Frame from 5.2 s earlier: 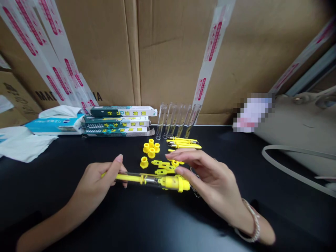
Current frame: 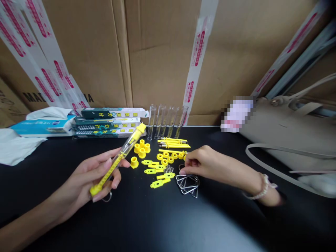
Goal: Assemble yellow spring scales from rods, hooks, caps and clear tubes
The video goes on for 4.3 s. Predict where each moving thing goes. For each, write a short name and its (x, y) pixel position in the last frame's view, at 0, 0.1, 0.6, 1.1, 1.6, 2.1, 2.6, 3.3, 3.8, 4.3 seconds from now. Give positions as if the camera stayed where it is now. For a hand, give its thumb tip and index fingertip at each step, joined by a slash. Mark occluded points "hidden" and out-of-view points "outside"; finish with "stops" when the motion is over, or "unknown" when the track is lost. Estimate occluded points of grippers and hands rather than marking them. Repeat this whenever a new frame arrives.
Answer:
yellow spring scale with clear tube: (120, 158) (117, 159) (111, 161) (114, 158) (121, 182) (124, 185) (122, 188) (120, 187) (118, 186) (116, 194)
triangular metal wire handle: hidden hidden (199, 172) (189, 145) (164, 184) (161, 166) (159, 186) (158, 190) (155, 194) (155, 192)
left hand: (119, 161)/(128, 160) (119, 163)/(128, 155) (116, 165)/(122, 164) (129, 159)/(129, 161) (136, 181)/(139, 176) (141, 183)/(145, 179) (141, 189)/(145, 183) (146, 191)/(144, 180) (148, 192)/(141, 189) (148, 192)/(138, 196)
right hand: (179, 172)/(188, 173) (181, 170)/(189, 174) (196, 166)/(199, 171) (189, 142)/(196, 144) (160, 172)/(158, 180) (163, 158)/(151, 161) (160, 181)/(146, 176) (160, 186)/(148, 175) (157, 195)/(147, 180) (158, 195)/(146, 181)

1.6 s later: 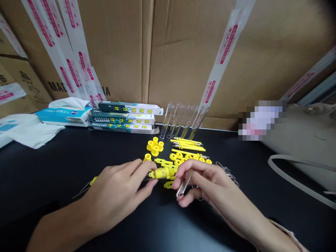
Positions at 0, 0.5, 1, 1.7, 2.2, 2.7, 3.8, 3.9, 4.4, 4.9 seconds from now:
yellow spring scale with clear tube: (135, 176) (137, 180) (137, 182) (135, 181) (133, 180) (131, 188) (133, 186) (133, 187) (132, 186) (130, 185)
triangular metal wire handle: (185, 185) (181, 165) (176, 186) (175, 190) (173, 194) (172, 192) (173, 187) (174, 184) (172, 186) (173, 192)
left hand: (151, 177)/(154, 172) (155, 180)/(159, 177) (156, 186)/(159, 180) (161, 189)/(158, 177) (165, 191)/(155, 187) (163, 191)/(152, 193) (163, 189)/(154, 186) (164, 189)/(154, 186) (162, 186)/(153, 188) (158, 184)/(155, 184)
right hand: (180, 172)/(176, 180) (183, 157)/(170, 158) (177, 181)/(162, 173) (177, 186)/(165, 173) (174, 195)/(164, 178) (176, 196)/(162, 179) (173, 188)/(163, 174) (171, 187)/(166, 172) (167, 191)/(163, 179) (166, 194)/(163, 181)

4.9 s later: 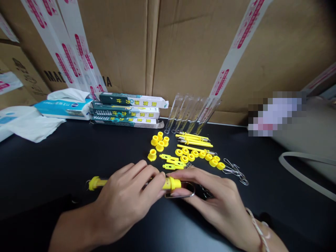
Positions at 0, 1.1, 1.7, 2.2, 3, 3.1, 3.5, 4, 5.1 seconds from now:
yellow spring scale with clear tube: (135, 183) (137, 182) (138, 184) (138, 184) (138, 183) (138, 183) (138, 183) (135, 187) (133, 190)
triangular metal wire handle: (181, 192) (182, 184) (182, 187) (182, 188) (180, 188) (180, 188) (180, 189) hidden hidden
left hand: (165, 183)/(161, 182) (169, 184)/(160, 177) (171, 191)/(164, 179) (171, 192)/(163, 181) (162, 181)/(167, 180) (163, 181)/(167, 180) (166, 185)/(165, 182) (167, 191)/(159, 188) (167, 185)/(160, 185)
right hand: (174, 193)/(171, 180) (179, 184)/(180, 180) (182, 183)/(180, 186) (184, 182)/(181, 185) (185, 184)/(183, 190) (185, 185)/(183, 190) (186, 190)/(181, 194) (179, 194)/(174, 181) (181, 194)/(174, 185)

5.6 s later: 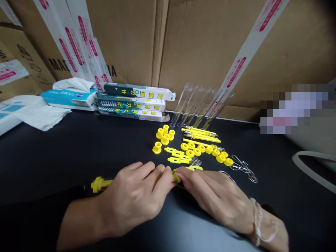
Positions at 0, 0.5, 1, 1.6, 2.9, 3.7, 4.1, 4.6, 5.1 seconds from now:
yellow spring scale with clear tube: (136, 181) (137, 180) (141, 178) (145, 174) (144, 179) (143, 178) (146, 180) (147, 178) (165, 154)
triangular metal wire handle: (181, 185) (181, 185) (187, 184) (191, 182) (193, 190) (188, 187) (190, 191) (189, 188) (203, 163)
left hand: (174, 178)/(168, 176) (174, 178)/(168, 175) (178, 186)/(168, 175) (178, 182)/(169, 169) (181, 187)/(173, 164) (176, 183)/(177, 167) (177, 185)/(177, 175) (181, 184)/(174, 172) (150, 163)/(143, 158)
right hand: (185, 183)/(178, 181) (186, 183)/(177, 179) (187, 176)/(177, 168) (182, 189)/(176, 167) (186, 193)/(178, 167) (185, 190)/(177, 165) (191, 190)/(176, 169) (188, 187)/(176, 167) (206, 163)/(198, 144)

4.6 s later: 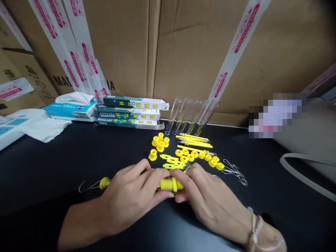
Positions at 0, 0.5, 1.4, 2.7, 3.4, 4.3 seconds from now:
yellow spring scale with clear tube: (143, 184) (159, 161) (175, 151) (178, 166) (172, 157) (179, 160)
triangular metal wire handle: (181, 192) (193, 168) (213, 141) (209, 153) (206, 145) (211, 146)
left hand: (173, 188)/(167, 177) (146, 170)/(140, 165) (137, 158)/(140, 157) (139, 180)/(148, 172) (146, 177)/(149, 160) (139, 152)/(141, 159)
right hand: (179, 191)/(170, 173) (196, 168)/(189, 150) (218, 136)/(213, 146) (211, 146)/(204, 141) (216, 140)/(207, 140) (215, 141)/(210, 140)

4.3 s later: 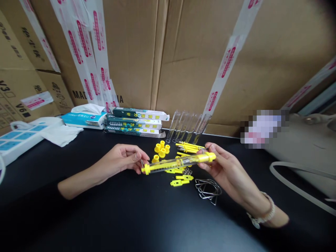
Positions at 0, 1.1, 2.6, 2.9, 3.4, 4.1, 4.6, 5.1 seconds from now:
yellow spring scale with clear tube: (180, 162) (182, 155) (186, 161) (184, 159) (185, 160) (202, 152) (208, 148) (214, 146)
triangular metal wire handle: (205, 152) (207, 149) (213, 146) (205, 149) (199, 149) (214, 141) (220, 138) (226, 136)
long green and white packaging box: (140, 114) (140, 114) (140, 114) (140, 114) (140, 114) (141, 114) (133, 112) (126, 164)
left hand: (148, 154)/(148, 161) (146, 155)/(153, 154) (152, 174)/(151, 180) (155, 175)/(152, 183) (159, 179)/(158, 185) (147, 115)/(148, 109) (145, 117)/(143, 110) (145, 168)/(159, 164)
right hand: (208, 147)/(205, 147) (210, 146)/(207, 144) (219, 142)/(214, 141) (206, 147)/(204, 145) (196, 155)/(184, 143) (215, 143)/(201, 135) (223, 138)/(204, 131) (231, 135)/(213, 127)

